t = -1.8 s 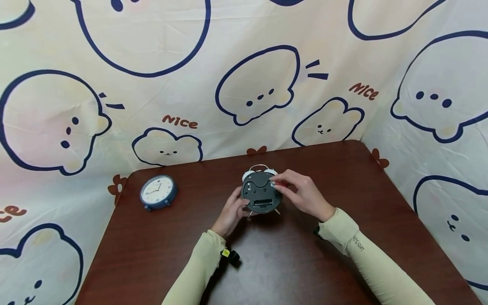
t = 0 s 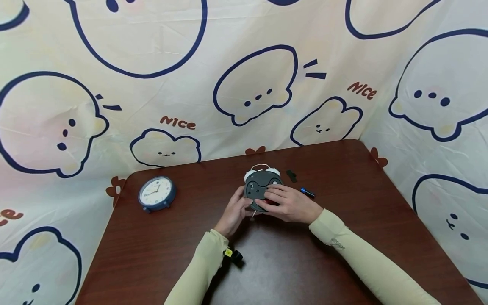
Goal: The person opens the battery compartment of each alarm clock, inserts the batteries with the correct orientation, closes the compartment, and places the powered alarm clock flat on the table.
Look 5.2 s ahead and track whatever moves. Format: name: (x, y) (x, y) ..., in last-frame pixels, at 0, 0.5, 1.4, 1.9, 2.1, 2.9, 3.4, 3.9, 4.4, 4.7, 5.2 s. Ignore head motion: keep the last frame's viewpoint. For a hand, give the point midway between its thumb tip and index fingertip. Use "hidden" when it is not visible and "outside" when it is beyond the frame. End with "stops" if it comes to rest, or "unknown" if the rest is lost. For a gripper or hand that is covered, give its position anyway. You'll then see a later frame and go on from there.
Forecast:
right hand: (257, 207) (256, 208) (262, 208) (262, 208) (264, 207) (297, 167) (294, 171) (290, 175) (291, 175) (291, 172) (287, 169)

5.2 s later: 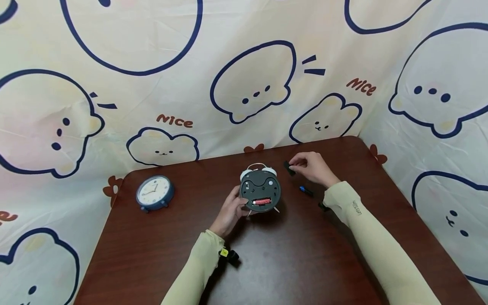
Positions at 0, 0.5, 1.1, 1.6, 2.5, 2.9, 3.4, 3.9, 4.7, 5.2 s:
dark gray battery cover: (289, 168) (285, 168) (283, 173) (279, 179) (266, 193) (261, 199) (260, 202) stops
right hand: (286, 167) (283, 168) (281, 176) (279, 184) (269, 196) (265, 201) (262, 205) (260, 208) stops

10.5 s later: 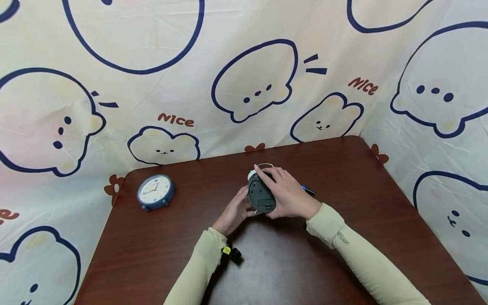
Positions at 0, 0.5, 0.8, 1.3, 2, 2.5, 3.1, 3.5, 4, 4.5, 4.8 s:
right hand: (256, 191) (252, 190) (252, 192) (255, 194) (257, 191) (255, 191) (254, 187) (257, 185) (262, 182) (266, 179) (267, 179)

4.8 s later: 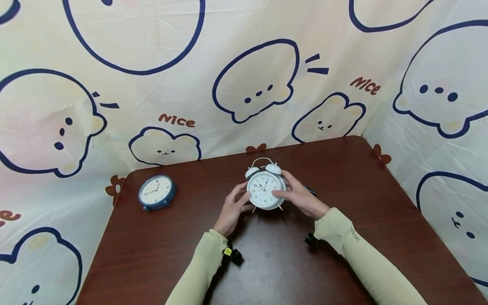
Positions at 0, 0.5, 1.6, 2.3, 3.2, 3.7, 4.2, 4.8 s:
white twin-bell alarm clock: (265, 187) (264, 187) (262, 173) (263, 165) stops
left hand: (246, 187) (245, 186) (245, 174) (246, 165) (250, 162) stops
right hand: (268, 179) (269, 183) (267, 169) (268, 161) (271, 158) stops

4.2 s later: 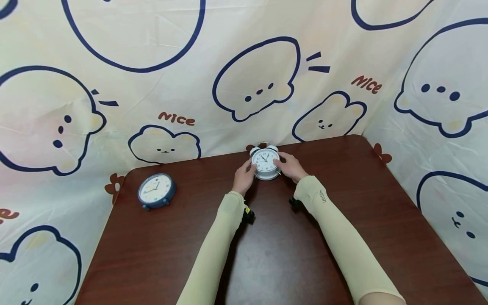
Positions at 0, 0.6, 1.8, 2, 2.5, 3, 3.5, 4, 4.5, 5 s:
round blue alarm clock: (156, 191) (156, 191) (156, 191) (156, 191) (156, 191) (159, 187) (178, 179) (207, 174) (214, 174) (230, 175)
left hand: (249, 160) (249, 160) (245, 160) (235, 156) (174, 163) (156, 182) (173, 175) (204, 170) (197, 166) (212, 173)
right hand: (271, 156) (271, 156) (272, 152) (267, 145) (231, 147) (194, 171) (196, 173) (208, 166) (218, 163) (233, 163)

